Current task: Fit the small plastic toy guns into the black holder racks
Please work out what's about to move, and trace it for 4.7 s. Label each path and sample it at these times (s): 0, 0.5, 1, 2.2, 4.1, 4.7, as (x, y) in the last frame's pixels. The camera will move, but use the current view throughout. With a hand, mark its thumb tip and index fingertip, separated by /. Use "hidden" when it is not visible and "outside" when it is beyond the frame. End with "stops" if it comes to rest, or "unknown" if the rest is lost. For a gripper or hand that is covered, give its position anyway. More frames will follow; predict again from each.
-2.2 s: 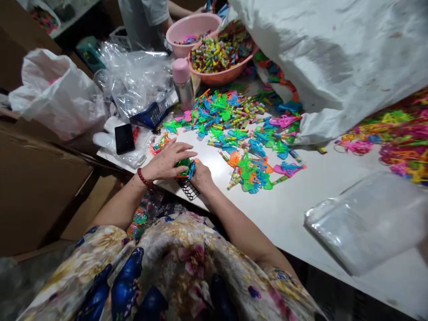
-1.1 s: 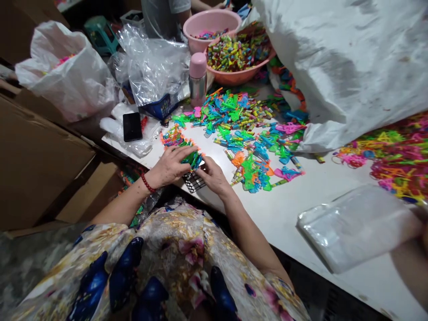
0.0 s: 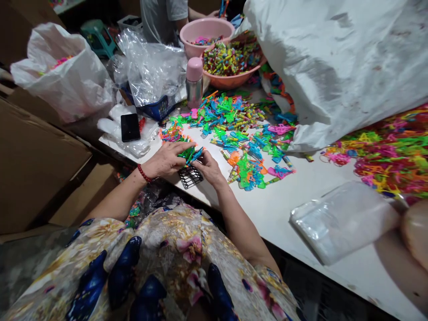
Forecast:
black holder rack: (181, 161) (179, 159) (178, 159) (193, 158) (198, 154) (198, 157)
green toy gun: (243, 167) (243, 167) (243, 167) (252, 164) (223, 158) (215, 164)
left hand: (181, 165)/(182, 167) (184, 159)/(187, 159) (193, 163)/(200, 139) (216, 151)/(211, 137) (214, 155)/(220, 149) (214, 155)/(221, 148)
right hand: (190, 162)/(195, 155) (186, 162)/(191, 154) (189, 165)/(187, 155) (236, 172)/(238, 167) (215, 166)/(218, 169) (204, 169)/(200, 168)

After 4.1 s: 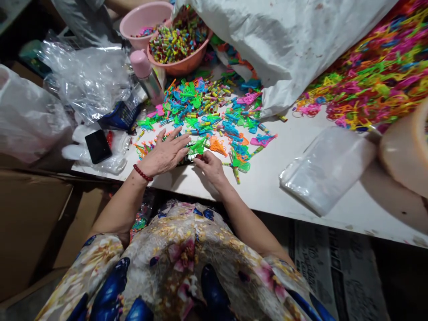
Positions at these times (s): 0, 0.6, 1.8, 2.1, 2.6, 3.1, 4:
black holder rack: (171, 153) (172, 156) (172, 153) (171, 152) (170, 152) (170, 156) (162, 162)
green toy gun: (197, 149) (194, 156) (190, 159) (189, 156) (189, 159) hidden hidden
green toy gun: (240, 163) (240, 163) (240, 163) (240, 163) (240, 163) (238, 164) (195, 141)
left hand: (186, 150)/(192, 141) (185, 149)/(193, 140) (194, 157)/(192, 159) (190, 156)/(191, 157) (190, 154)/(189, 159) (195, 162)/(192, 163) (173, 160)/(180, 140)
right hand: (193, 158)/(198, 161) (186, 164)/(183, 164) (186, 163)/(183, 164) (186, 162)/(182, 161) (191, 165)/(186, 162) (237, 174)/(236, 173) (189, 149)/(185, 144)

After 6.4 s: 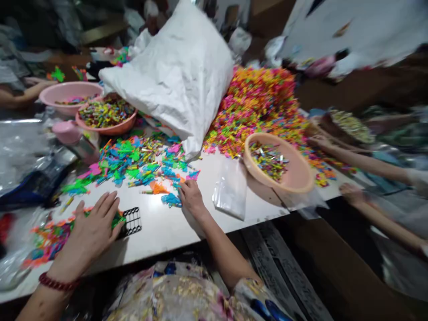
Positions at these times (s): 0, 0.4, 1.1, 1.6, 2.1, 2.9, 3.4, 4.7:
black holder rack: (92, 233) (96, 216) (96, 216) (96, 216) (96, 216) (92, 214) stops
pink toy gun: (191, 177) (193, 180) (186, 189) (155, 205) (143, 218) (145, 195) (146, 197) (125, 205)
blue toy gun: (193, 175) (194, 176) (180, 186) (151, 200) (144, 209) (146, 191) hidden hidden
left hand: (117, 216)/(120, 201) (128, 198)/(131, 181) (169, 210)/(171, 208) (154, 204)/(151, 213) (123, 219)/(125, 209) (114, 211)/(122, 200) (113, 211)/(121, 208) (110, 210)/(121, 198)
right hand: (178, 189)/(176, 188) (200, 190)/(197, 183) (182, 200)/(180, 200) (153, 221)/(152, 222) (139, 229)/(146, 226) (128, 209)/(128, 203) (145, 212)/(147, 213) (122, 214)/(120, 215)

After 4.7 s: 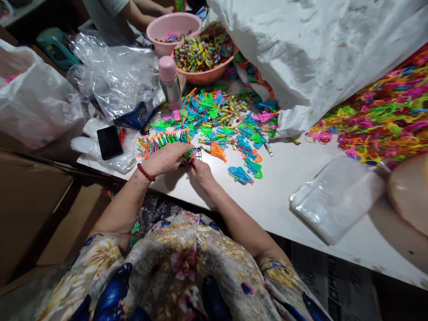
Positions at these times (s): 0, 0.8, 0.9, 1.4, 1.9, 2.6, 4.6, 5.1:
black holder rack: (171, 152) (171, 152) (171, 151) (172, 152) (176, 162) stops
orange toy gun: (217, 152) (217, 152) (217, 152) (225, 161) (219, 172) (209, 158) (189, 158) (195, 154)
left hand: (183, 157)/(194, 150) (192, 158)/(196, 152) (191, 159)/(196, 151) (200, 163)/(195, 163) (202, 174)/(207, 159) (194, 163)/(200, 141) (199, 162)/(201, 148) (199, 156)/(198, 142)
right hand: (187, 165)/(185, 165) (189, 167)/(185, 163) (194, 164)/(191, 157) (207, 165)/(211, 167) (224, 181)/(225, 178) (194, 159)/(195, 158) (185, 163)/(184, 162) (243, 176)/(239, 171)

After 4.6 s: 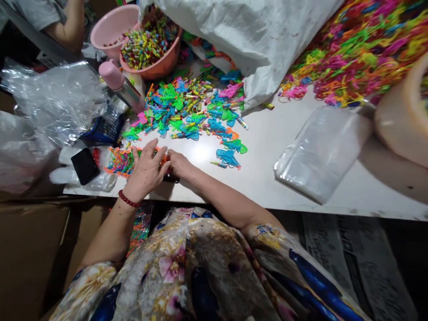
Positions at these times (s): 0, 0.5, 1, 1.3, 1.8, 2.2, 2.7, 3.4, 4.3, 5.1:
blue toy gun: (227, 158) (223, 157) (212, 164) (196, 172) (195, 173) (197, 176) (199, 176) (200, 176) (198, 177) (190, 175)
small foil-wrapped stick: (218, 164) (218, 164) (212, 168) (218, 165) (216, 180) (212, 178) (216, 187) (210, 188) (207, 186) hidden
left hand: (168, 161)/(168, 147) (167, 156)/(163, 142) (211, 170)/(205, 152) (203, 166)/(195, 165) (198, 165)/(194, 167) (201, 169)/(194, 169) (201, 168)/(193, 170) (203, 170)/(198, 173) (205, 175)/(193, 177) (193, 171)/(185, 179)
right hand: (163, 164)/(163, 164) (220, 160)/(216, 157) (218, 168)/(214, 161) (220, 167)/(218, 166) (216, 175)/(216, 172) (208, 180)/(205, 172) (206, 184)/(206, 177) (203, 187)/(203, 184) (206, 185)/(207, 184) (195, 184)/(195, 185)

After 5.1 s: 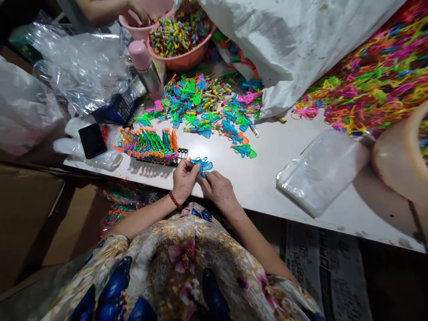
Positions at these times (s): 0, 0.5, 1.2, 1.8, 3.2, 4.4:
blue toy gun: (202, 166) (190, 159) (176, 164) (178, 160) (174, 158) (171, 161)
blue toy gun: hidden hidden hidden hidden (255, 132) (182, 144)
left hand: (204, 164)/(194, 170) (171, 169)/(175, 159) (167, 160)/(176, 157) (174, 168)/(180, 160) (197, 181)/(204, 181) (173, 147)/(184, 129)
right hand: (201, 178)/(201, 179) (183, 169)/(181, 166) (176, 169)/(176, 170) (172, 167)/(171, 162) (260, 140)/(258, 138) (180, 151)/(173, 147)

